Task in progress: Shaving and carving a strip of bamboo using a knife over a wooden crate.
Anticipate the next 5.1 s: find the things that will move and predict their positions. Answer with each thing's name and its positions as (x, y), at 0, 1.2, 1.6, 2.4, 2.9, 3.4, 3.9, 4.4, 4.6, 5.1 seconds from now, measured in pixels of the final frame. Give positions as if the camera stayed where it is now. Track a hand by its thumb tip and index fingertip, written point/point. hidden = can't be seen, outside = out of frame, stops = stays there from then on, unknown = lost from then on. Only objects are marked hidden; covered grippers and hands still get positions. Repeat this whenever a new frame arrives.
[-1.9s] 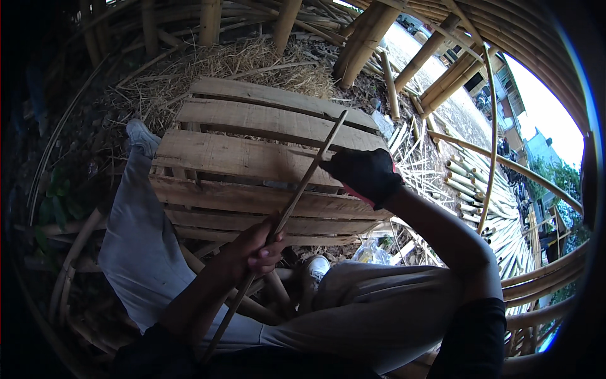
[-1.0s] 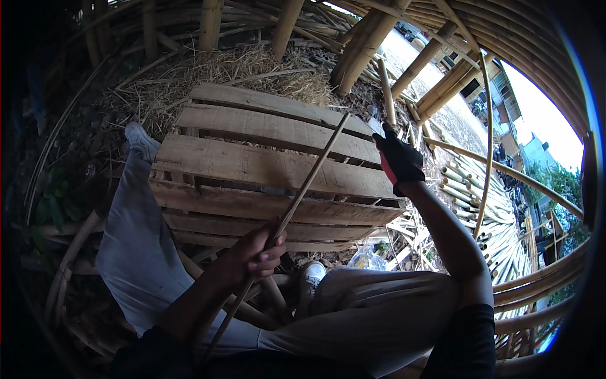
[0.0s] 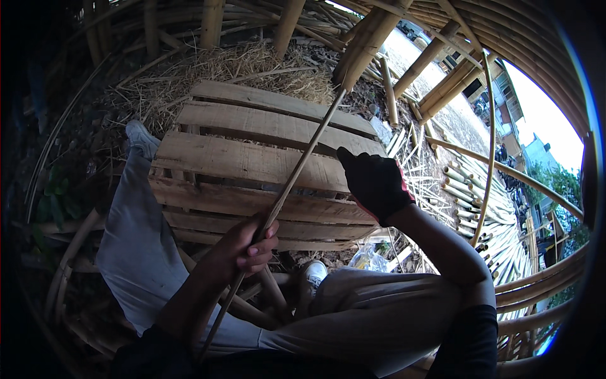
small knife with pink handle: (336, 153) (353, 148) (362, 138) (298, 173) (307, 146) (308, 138) (313, 133) (299, 148) (288, 176) (289, 183)
left hand: (263, 208)/(268, 236) (269, 210)/(272, 237) (273, 214)/(275, 239) (269, 208)/(269, 239) (272, 208)/(268, 236) (274, 214)/(265, 236) stops
right hand: (352, 173)/(340, 153) (375, 160)/(365, 147) (378, 154)/(374, 142) (323, 170)/(327, 188) (317, 143)/(329, 169) (314, 146)/(328, 169) (313, 148)/(325, 167) (306, 158)/(317, 175) (305, 174)/(314, 186) (306, 176)/(314, 191)

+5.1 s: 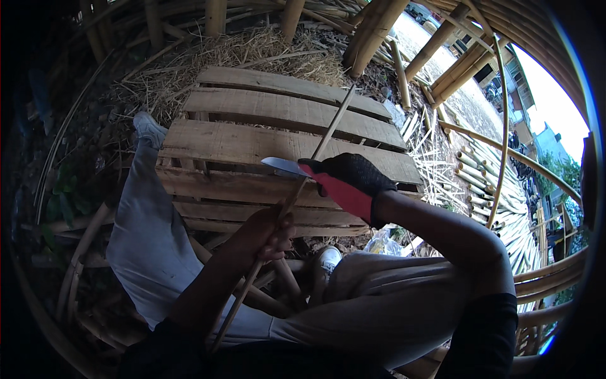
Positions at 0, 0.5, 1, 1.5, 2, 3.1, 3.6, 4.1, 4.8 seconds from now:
long split bamboo strip: (293, 198) (292, 198) (298, 202) (316, 197) stops
small knife with pink handle: (298, 169) (295, 169) (287, 176) (331, 120) (340, 139) (365, 116) (353, 129) (357, 134) (344, 145)
left hand: (281, 202)/(280, 227) (281, 203)/(280, 227) (289, 206)/(290, 231) (294, 210)/(293, 245) (294, 214)/(290, 239) stops
right hand: (315, 161)/(324, 176) (312, 151)/(327, 175) (308, 182)/(306, 163) (346, 136)/(345, 127) (354, 145)/(359, 159) (357, 124)/(366, 157) (362, 136)/(362, 163) (369, 151)/(369, 159) (369, 129)/(374, 151)

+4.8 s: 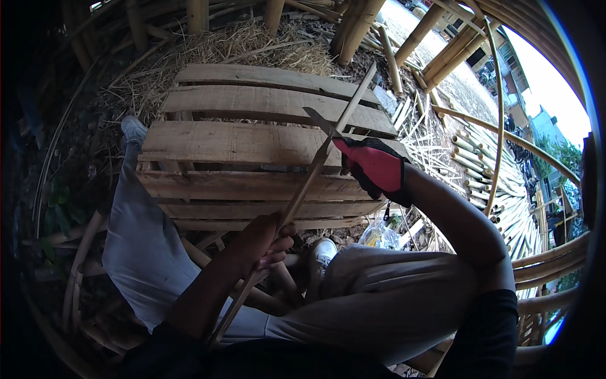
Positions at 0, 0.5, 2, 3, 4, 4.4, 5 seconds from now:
small knife with pink handle: (332, 133) (331, 133) (339, 127) (331, 137) (343, 124) (368, 89) (350, 106)
right hand: (359, 114)/(365, 137) (363, 112)/(369, 137) (355, 142)/(356, 162) (349, 154)/(353, 172) (359, 135)/(358, 149) (376, 108)/(376, 132) (378, 105)/(379, 124)

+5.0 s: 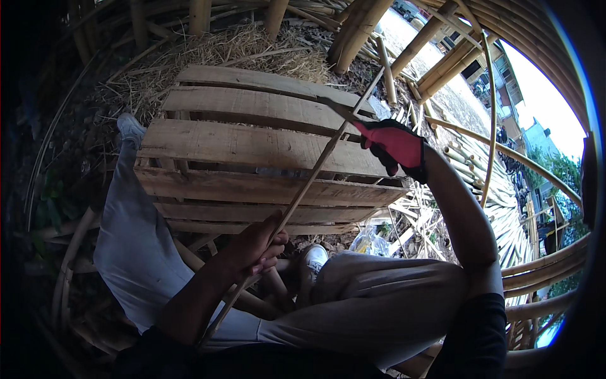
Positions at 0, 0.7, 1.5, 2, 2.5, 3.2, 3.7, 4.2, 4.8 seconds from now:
long split bamboo strip: (303, 190) (308, 191) (305, 189) (299, 181) (296, 175) (298, 181) stops
small knife with pink handle: (349, 117) (346, 124) (341, 131) (368, 102) (346, 139) hidden hidden hidden hidden
left hand: (280, 207)/(274, 243) (286, 206)/(278, 241) (283, 205)/(277, 240) (270, 204)/(266, 236) (266, 205)/(260, 232) (269, 203)/(268, 237) (271, 200)/(269, 239) stops
right hand: (377, 117)/(376, 135) (359, 132)/(356, 142) (354, 138)/(354, 157) (383, 106)/(353, 130) (353, 141)/(359, 150) (327, 146)/(339, 127) (325, 145)/(336, 130) (320, 136)/(328, 125) (325, 133)/(327, 132)

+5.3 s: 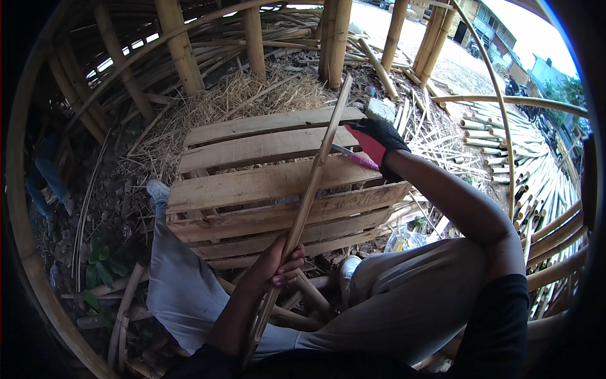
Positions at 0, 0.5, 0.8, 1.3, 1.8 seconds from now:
small knife with pink handle: (352, 156) (358, 140) (357, 105) (319, 150) (328, 157)
left hand: (284, 227)/(292, 259) (292, 232)/(287, 244) (281, 187)/(272, 183) (307, 158)/(301, 154) (302, 156)/(300, 160)
right hand: (346, 129)/(348, 135) (356, 149)/(366, 151) (349, 116)/(355, 126) (321, 153)/(327, 170) (344, 150)/(345, 143)

